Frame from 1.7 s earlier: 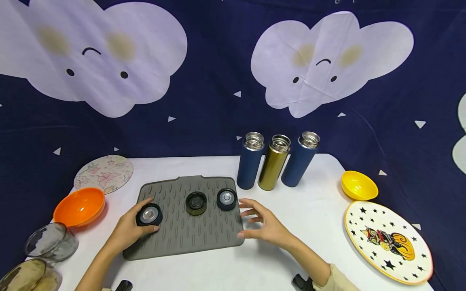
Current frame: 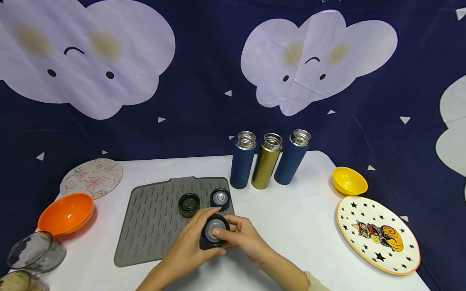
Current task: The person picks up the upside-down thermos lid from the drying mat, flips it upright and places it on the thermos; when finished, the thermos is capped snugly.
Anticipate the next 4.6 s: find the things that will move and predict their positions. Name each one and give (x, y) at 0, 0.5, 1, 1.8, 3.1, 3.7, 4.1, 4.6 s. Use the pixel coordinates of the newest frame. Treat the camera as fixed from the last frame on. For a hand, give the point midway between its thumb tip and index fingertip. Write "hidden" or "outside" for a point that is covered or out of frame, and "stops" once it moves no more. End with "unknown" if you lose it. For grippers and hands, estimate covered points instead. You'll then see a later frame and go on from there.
navy thermos lid with steel top: (215, 230) (224, 227) (225, 235) (215, 230) (238, 183) (271, 177) (272, 180) (271, 181)
navy blue thermos bottle: (242, 162) (242, 162) (242, 162) (242, 162) (262, 204) (262, 211) (263, 210) (261, 216)
left hand: (225, 230) (219, 220) (234, 236) (226, 228) (247, 185) (278, 180) stops
right hand: (213, 228) (224, 225) (226, 243) (246, 163) (262, 198) stops

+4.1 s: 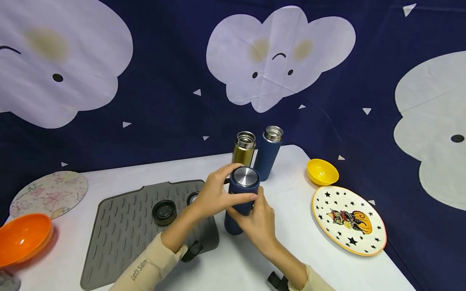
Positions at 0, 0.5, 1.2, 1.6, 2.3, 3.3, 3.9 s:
navy blue thermos bottle: (239, 210) (238, 217) (238, 211) (236, 214) (235, 214) (234, 225) (233, 217)

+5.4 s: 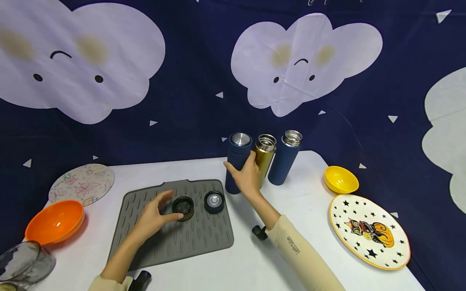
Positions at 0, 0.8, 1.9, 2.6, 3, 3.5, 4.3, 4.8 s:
gold thermos lid: (183, 208) (183, 206) (221, 219) (224, 220) (225, 226) (222, 219) (221, 225) (225, 201)
gold thermos bottle: (264, 161) (264, 161) (264, 161) (264, 161) (264, 161) (264, 161) (261, 164) (262, 197)
left hand: (178, 203) (187, 205) (227, 219) (223, 217) (238, 230) (235, 223) (232, 226) (235, 203)
right hand: (237, 156) (243, 167) (222, 220) (230, 224) (230, 239) (239, 218) (261, 160) (260, 192)

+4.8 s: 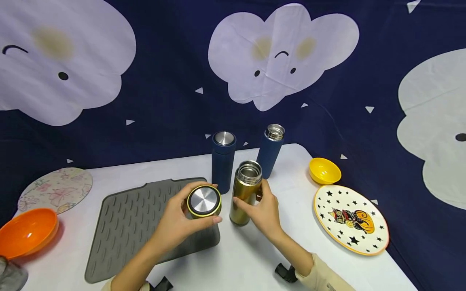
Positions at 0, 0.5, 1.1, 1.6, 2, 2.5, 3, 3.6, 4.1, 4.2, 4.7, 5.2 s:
gold thermos lid: (204, 201) (236, 173) (249, 178) (250, 179) (249, 179) (250, 178) (247, 178) stops
gold thermos bottle: (244, 195) (242, 204) (243, 208) (242, 209) (242, 210) (243, 211) (241, 207) (242, 206) (240, 206) (239, 214) stops
left hand: (216, 202) (246, 175) (257, 181) (253, 174) (259, 179) (258, 178) (256, 180) (248, 177) (251, 176) (252, 172) (253, 177) (255, 176)
right hand: (244, 189) (243, 198) stops

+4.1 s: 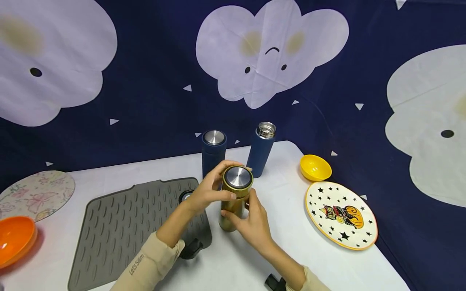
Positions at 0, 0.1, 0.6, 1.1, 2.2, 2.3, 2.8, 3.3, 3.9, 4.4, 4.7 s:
gold thermos lid: (237, 179) (238, 178) (238, 180) (237, 180) (236, 182) (237, 181) (235, 178) (232, 183) (243, 137) stops
gold thermos bottle: (232, 208) (231, 216) (230, 220) (229, 216) (226, 209) (225, 212) (222, 216) (221, 213) (238, 163) (237, 158) (237, 158)
navy thermos lid with black glossy top: (185, 196) (185, 196) (185, 196) (185, 196) (185, 196) (185, 196) (185, 196) (185, 196) (189, 202) (190, 203) (197, 203)
left hand: (242, 177) (244, 172) (245, 178) (246, 177) (243, 182) (247, 183) (245, 177) (246, 186) (189, 198) (192, 202) (200, 204)
right hand: (232, 201) (232, 200) (232, 202) (232, 202) (231, 202) (231, 202) (231, 202) (228, 202) (239, 154) (239, 164) (218, 196)

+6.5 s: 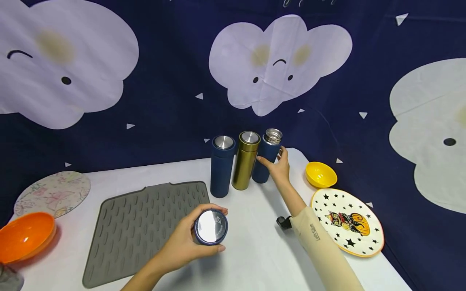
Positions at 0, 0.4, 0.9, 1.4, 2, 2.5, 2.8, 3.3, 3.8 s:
navy thermos lid with black glossy top: (210, 226) (203, 220) (235, 176) (252, 180) stops
blue thermos bottle: (267, 157) (268, 170) (246, 206) (245, 211) stops
left hand: (223, 228) (216, 220) (246, 179) (261, 181) (258, 179) stops
right hand: (270, 152) (267, 166) (244, 200) stops

